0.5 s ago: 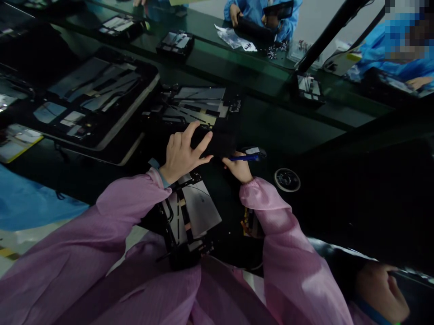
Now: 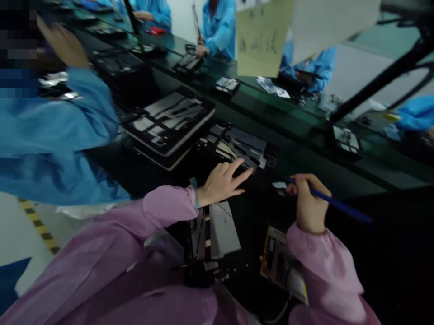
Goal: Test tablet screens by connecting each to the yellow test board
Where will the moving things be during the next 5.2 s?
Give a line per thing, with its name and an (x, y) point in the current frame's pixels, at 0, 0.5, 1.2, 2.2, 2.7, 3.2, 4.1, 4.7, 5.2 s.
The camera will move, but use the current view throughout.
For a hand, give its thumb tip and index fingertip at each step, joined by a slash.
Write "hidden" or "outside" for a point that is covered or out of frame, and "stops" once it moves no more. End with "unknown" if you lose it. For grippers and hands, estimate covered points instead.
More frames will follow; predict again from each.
blue pen: (329, 200) (176, 91) (136, 83) (186, 159) (226, 89) (220, 81) (232, 91) (226, 86) (222, 110)
foam tray with tablet screens: (170, 120) (170, 120) (166, 118) (168, 114) (168, 122) (172, 127) (165, 103) (166, 107) (170, 125)
left hand: (242, 189)/(250, 171) (116, 136)/(117, 127) (129, 130)/(119, 111) (133, 127)/(120, 103) (131, 135)/(124, 118) (132, 136)/(128, 120) (115, 108)/(108, 91) (115, 112)/(111, 96) (135, 140)/(126, 121)
right hand: (296, 175)/(290, 180) (138, 91)/(150, 108) (118, 93)/(126, 107) (173, 133)/(178, 128) (196, 85)/(203, 98) (199, 89)/(205, 101) (206, 93)/(213, 102) (205, 99)/(209, 104) (208, 108)/(211, 111)

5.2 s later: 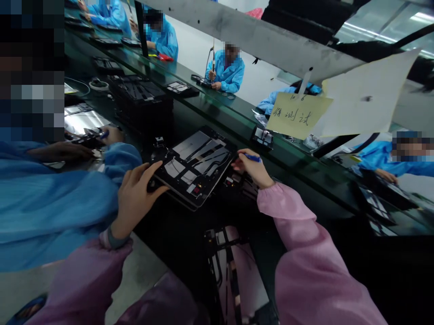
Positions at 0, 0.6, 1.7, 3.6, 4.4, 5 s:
blue pen: (250, 157) (246, 164) (249, 154) (276, 158) outside outside
foam tray with tablet screens: (197, 164) (196, 165) (195, 155) (194, 163) stops
left hand: (166, 182)/(160, 163) (171, 184)/(161, 158) (173, 180)/(164, 159) (151, 207)/(144, 177) outside outside
right hand: (237, 153)/(238, 155) (231, 164)/(235, 159) (236, 157)/(239, 156) (260, 146)/(252, 156) outside outside

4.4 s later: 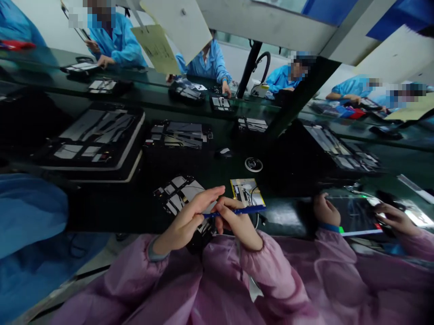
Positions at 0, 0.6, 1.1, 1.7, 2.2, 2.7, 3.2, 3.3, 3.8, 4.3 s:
blue pen: (236, 211) (295, 240) (283, 208) (286, 206) stops
tablet screen with silver back: (184, 203) (184, 203) (187, 210) (184, 206) (186, 201) (182, 202) (185, 205) (186, 202) (187, 204) (190, 196)
left hand: (208, 212)/(218, 191) (232, 210)/(234, 202) (164, 219)/(164, 198) (158, 219)/(152, 200) (177, 210)/(179, 194) (202, 201)/(206, 199) (192, 196)/(200, 178) (169, 202)/(167, 182) (160, 228)/(156, 210) (146, 211)/(156, 205)
right hand: (216, 204)/(213, 216) (278, 213)/(262, 213) (329, 198)/(312, 196) (219, 222)/(216, 208) (225, 210)/(220, 197) (221, 196)/(214, 195) (208, 192)/(205, 192) (217, 191)/(211, 191) (220, 191)/(219, 190) (229, 188)/(223, 189)

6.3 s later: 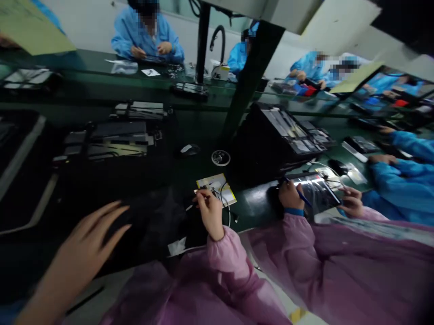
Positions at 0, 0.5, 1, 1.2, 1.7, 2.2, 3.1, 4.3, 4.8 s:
tablet screen with silver back: (146, 227) (144, 214) stops
right hand: (198, 194)/(194, 195) (215, 198)/(208, 199) (212, 196)/(206, 195) (210, 196)/(205, 196) (210, 197)/(205, 196) (210, 196)/(205, 195) (208, 200)/(203, 197) (222, 225)/(219, 224) (211, 200)/(206, 200)

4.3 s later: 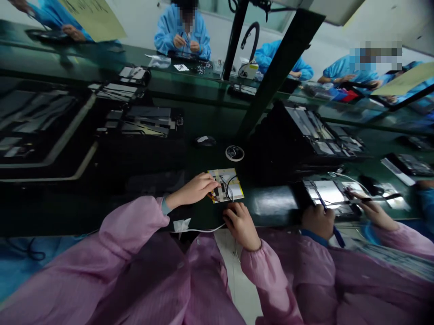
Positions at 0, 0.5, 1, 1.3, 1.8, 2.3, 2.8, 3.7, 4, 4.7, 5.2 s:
orange flex cable: (213, 195) (215, 190) stops
left hand: (217, 184)/(221, 188) (212, 188)/(216, 193) (211, 187)/(214, 186) (213, 186)/(215, 190) (214, 187)/(213, 192) stops
right hand: (226, 216)/(223, 215) (220, 190)/(214, 188) (220, 187)/(217, 191) (220, 187)/(217, 191) (219, 189)/(215, 192) stops

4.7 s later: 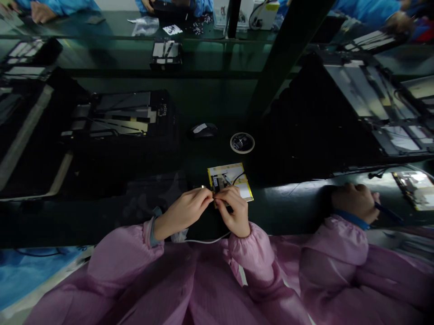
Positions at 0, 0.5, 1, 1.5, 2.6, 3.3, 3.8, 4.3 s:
tablet screen with silver back: (152, 199) (152, 199) (152, 199) (152, 199) (152, 199) (152, 199) (152, 204) (158, 189)
orange flex cable: (214, 199) (214, 199) (214, 198) (222, 200) (226, 196) (229, 195) (226, 188) (204, 206)
left hand: (210, 198)/(211, 202) (210, 198)/(211, 203) (211, 199)/(212, 199) (214, 203)/(213, 205) (216, 218)/(218, 216) (208, 224)/(214, 206) (124, 237)/(101, 217) (119, 218)/(114, 198)
right hand: (218, 200)/(213, 201) (217, 200)/(215, 203) (217, 200)/(215, 204) (235, 181)/(228, 177) (232, 179)/(227, 172) (236, 179)/(229, 170) (238, 179)/(228, 170) (173, 232)/(157, 223)

